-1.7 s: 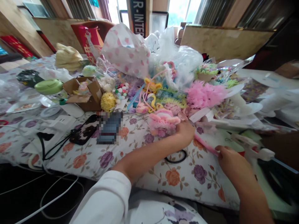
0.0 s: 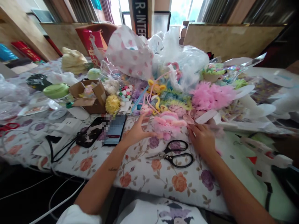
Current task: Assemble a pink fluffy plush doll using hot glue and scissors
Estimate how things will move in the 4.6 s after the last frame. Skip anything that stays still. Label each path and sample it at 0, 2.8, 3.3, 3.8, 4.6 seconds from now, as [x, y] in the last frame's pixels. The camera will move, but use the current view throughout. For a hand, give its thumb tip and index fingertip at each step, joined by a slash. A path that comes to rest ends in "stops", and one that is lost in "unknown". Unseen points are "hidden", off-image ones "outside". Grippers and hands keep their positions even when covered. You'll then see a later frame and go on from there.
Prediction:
left hand: [155, 133]/[150, 114] [208, 191]/[212, 189] unknown
right hand: [190, 129]/[188, 127] [176, 134]/[175, 129] stops

